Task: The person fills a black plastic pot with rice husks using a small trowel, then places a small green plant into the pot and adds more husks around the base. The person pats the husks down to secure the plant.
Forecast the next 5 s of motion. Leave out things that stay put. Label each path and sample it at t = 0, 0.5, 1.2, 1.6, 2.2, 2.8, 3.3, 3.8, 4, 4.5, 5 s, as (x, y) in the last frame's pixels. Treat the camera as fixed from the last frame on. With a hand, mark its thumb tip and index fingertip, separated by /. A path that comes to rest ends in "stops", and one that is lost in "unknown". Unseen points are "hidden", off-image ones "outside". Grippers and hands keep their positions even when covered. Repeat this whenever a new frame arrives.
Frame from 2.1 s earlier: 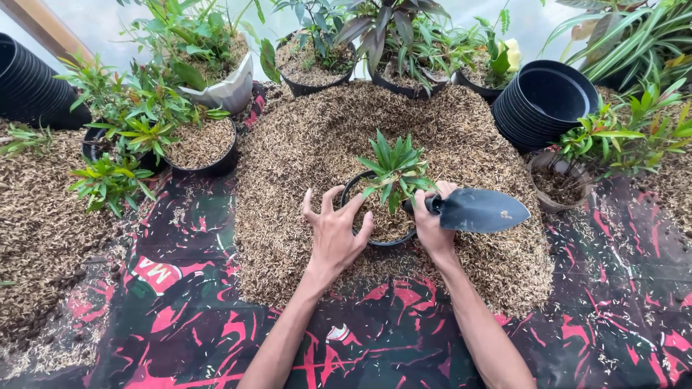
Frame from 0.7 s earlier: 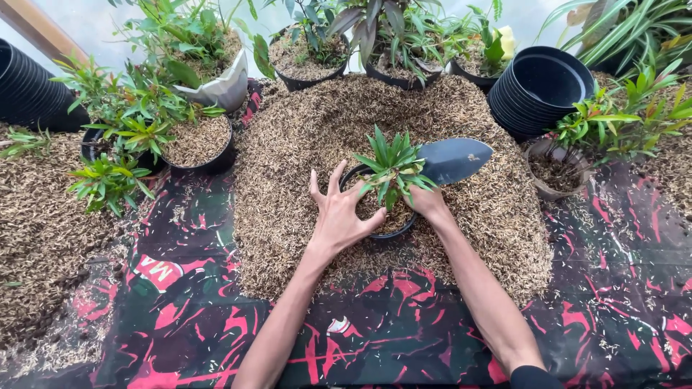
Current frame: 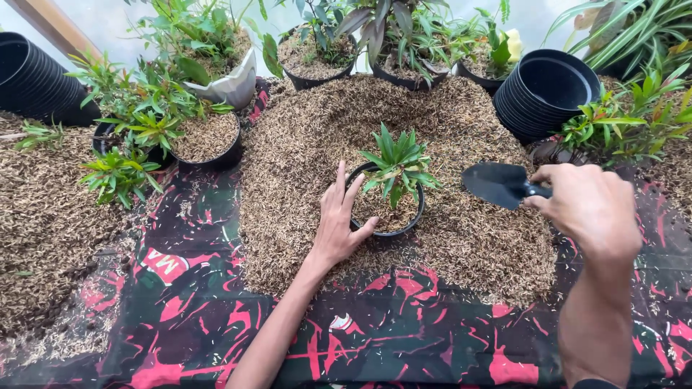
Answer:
small dark garden trowel: (512, 188) (513, 188) (492, 107) (443, 157) (435, 163) (431, 168) (434, 167) (465, 217) (423, 219) (448, 193) (454, 188)
left hand: (376, 216)/(362, 174) (377, 216)/(365, 176) (378, 219)/(368, 183) (377, 218)/(369, 184) (376, 218)/(369, 185) (373, 219)/(360, 178) (371, 217)/(349, 171) (337, 202)/(345, 190) (357, 221)/(365, 210) (351, 202)/(350, 186) (355, 210)/(343, 207)
right hand: (524, 200)/(533, 181) (518, 193)/(522, 179) (502, 132)/(499, 111) (451, 175)/(448, 155) (445, 176)/(445, 173) (427, 177)/(427, 175) (436, 178)/(436, 168) (486, 222)/(484, 222) (446, 224)/(446, 225) (466, 203)/(466, 187) (474, 204)/(475, 190)

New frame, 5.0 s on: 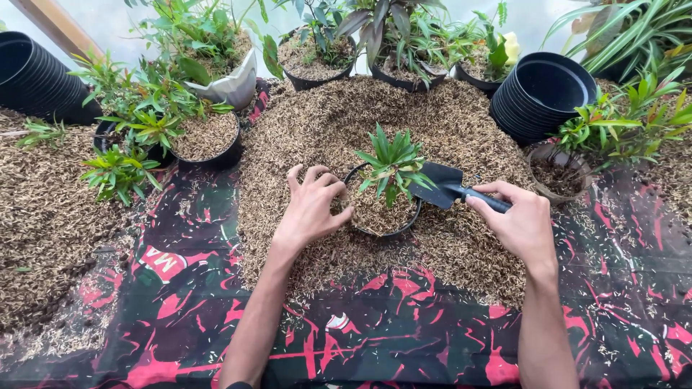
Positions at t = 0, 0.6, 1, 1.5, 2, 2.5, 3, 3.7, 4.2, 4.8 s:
small dark garden trowel: (451, 188) (445, 197) (440, 193) (487, 196) (459, 186) (455, 199) (469, 193) (453, 165) (494, 185) (461, 227)
left hand: (353, 209)/(341, 206) (380, 217)/(382, 204) (360, 184)/(365, 175) (366, 197)/(375, 188) (368, 201)/(377, 195) (371, 202)/(375, 200) (369, 197)/(375, 183) (366, 195)/(375, 178) (363, 195)/(375, 178) (377, 228)/(381, 230)
right hand: (471, 203)/(472, 190) (465, 212)/(464, 200) (462, 205)/(459, 196) (420, 179)/(431, 170) (398, 186)/(406, 185) (397, 190)/(401, 197) (413, 182)/(411, 186) (427, 186)/(417, 190) (423, 177)/(432, 188) (408, 210)/(414, 223)

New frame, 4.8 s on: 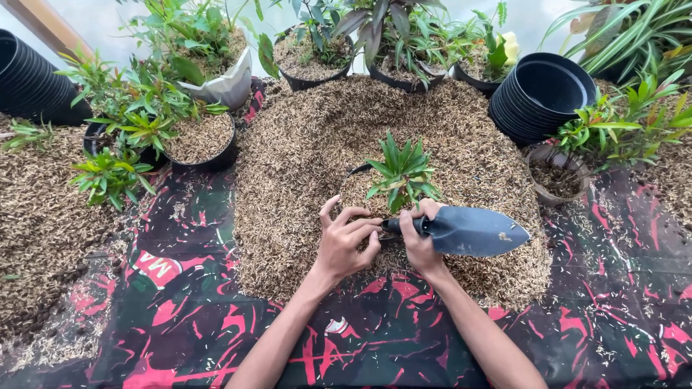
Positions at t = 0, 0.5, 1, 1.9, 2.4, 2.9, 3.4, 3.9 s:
small dark garden trowel: (460, 230) (466, 229) (447, 236) (442, 246) (479, 224) (482, 199) (456, 174) (447, 155)
left hand: (375, 232)/(380, 234) (354, 229)/(362, 233) (359, 225)/(364, 233) (351, 217)/(361, 210) (357, 200)/(358, 189) (352, 193)/(359, 182) (363, 185)/(369, 178) (362, 186)/(370, 173)
right hand: (406, 213)/(412, 226) (410, 207)/(420, 222) (396, 216)/(409, 229) (397, 214)/(401, 229) (430, 189)/(432, 205) (424, 180)/(434, 196) (401, 182)/(407, 192) (405, 192)/(410, 186)

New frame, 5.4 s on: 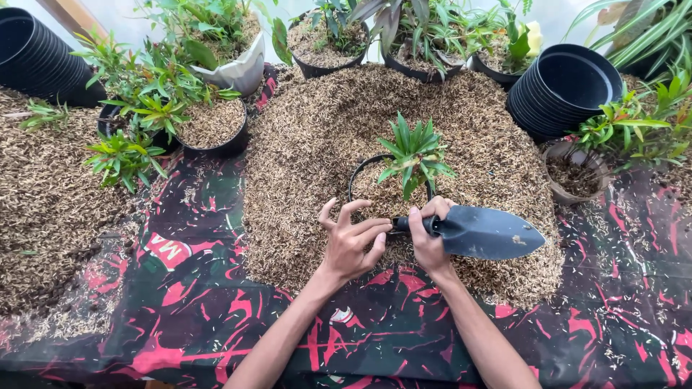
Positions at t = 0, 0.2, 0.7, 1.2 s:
small dark garden trowel: (471, 231) (466, 225) (488, 213) (489, 200)
left hand: (382, 232)/(389, 230) (385, 224)/(387, 226) (358, 216)/(366, 216) (362, 208)/(365, 218)
right hand: (416, 207)/(425, 224) (415, 203)/(425, 218) (432, 195)/(439, 210) (432, 182)/(438, 199)

